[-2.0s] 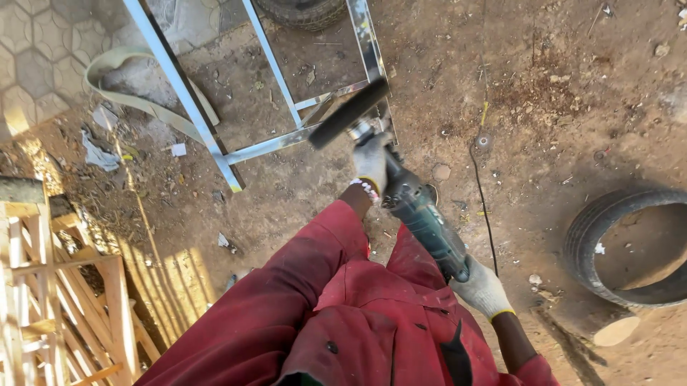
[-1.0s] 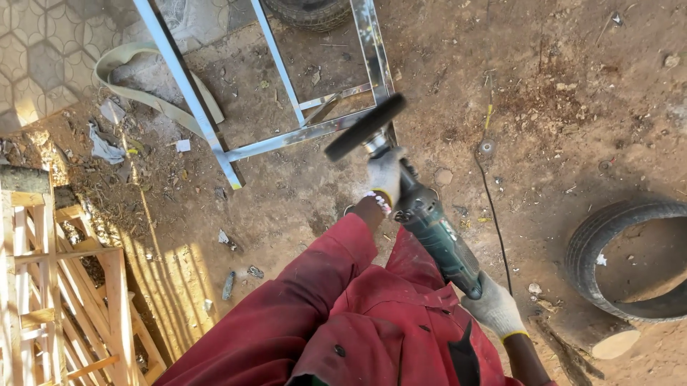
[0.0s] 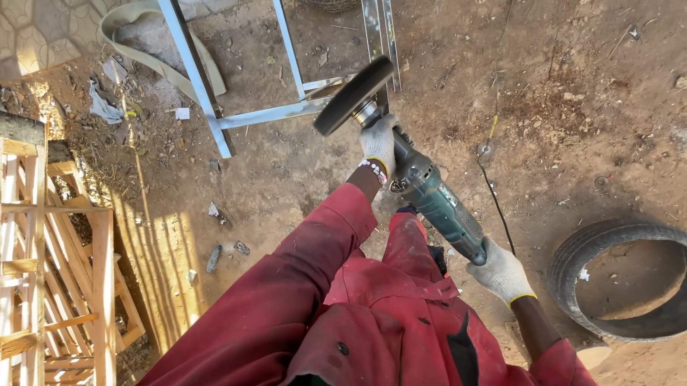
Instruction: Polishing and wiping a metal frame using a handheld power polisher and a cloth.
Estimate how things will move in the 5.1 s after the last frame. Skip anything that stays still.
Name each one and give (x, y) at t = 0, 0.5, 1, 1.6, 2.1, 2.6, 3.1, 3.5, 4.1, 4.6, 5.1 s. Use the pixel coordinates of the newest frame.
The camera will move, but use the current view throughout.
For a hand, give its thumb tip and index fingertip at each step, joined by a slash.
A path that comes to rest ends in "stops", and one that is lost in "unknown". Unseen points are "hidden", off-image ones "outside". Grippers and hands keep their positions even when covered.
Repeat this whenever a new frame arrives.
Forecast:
teal power polisher: (419, 179) (443, 185) (404, 185) (409, 179) (434, 179) (473, 178) (427, 163) (420, 171) (353, 182) (276, 184) (271, 186)
left hand: (402, 122)/(400, 127) (424, 132)/(421, 136) (383, 133)/(380, 137) (408, 125)/(402, 126) (413, 125)/(408, 127) (431, 134)/(427, 139) (404, 110)/(399, 115) (407, 119)/(406, 117) (326, 135)/(327, 137) (244, 139)/(246, 144) (236, 141)/(237, 146)
right hand: (468, 269)/(478, 257) (503, 278)/(514, 264) (463, 267)/(471, 251) (432, 277)/(435, 264) (489, 269)/(493, 249) (588, 247)/(587, 230) (492, 247)/(498, 234) (465, 267)/(472, 251) (408, 261)/(415, 247) (346, 252)/(349, 238) (343, 249)/(345, 237)

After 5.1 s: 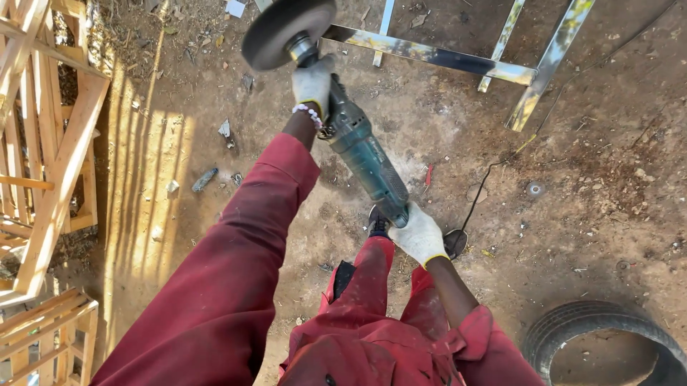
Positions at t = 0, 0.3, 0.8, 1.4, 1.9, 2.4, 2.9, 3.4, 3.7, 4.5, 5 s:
teal power polisher: (348, 128) (365, 133) (399, 145) (401, 78) (431, 27) (408, 95) (444, 13) (409, 99) (419, 45) (419, 79) (429, 136)
left hand: (336, 56)/(331, 62) (361, 61)/(359, 72) (395, 69)/(393, 79) (356, 22)/(358, 33) outside (359, 44)/(351, 73) outside (361, 48)/(362, 64) outside/(375, 8) (390, 10)/(381, 29) (405, 68)/(402, 75)
right hand: (396, 231)/(399, 219) (392, 246)/(400, 233) (423, 251)/(433, 241) (518, 168)/(526, 145) (555, 104)/(554, 86) (541, 134)/(541, 122) (577, 88)/(584, 69) (540, 151)/(538, 138) (544, 131)/(545, 110) (528, 174)/(529, 156) (514, 241)/(514, 226)

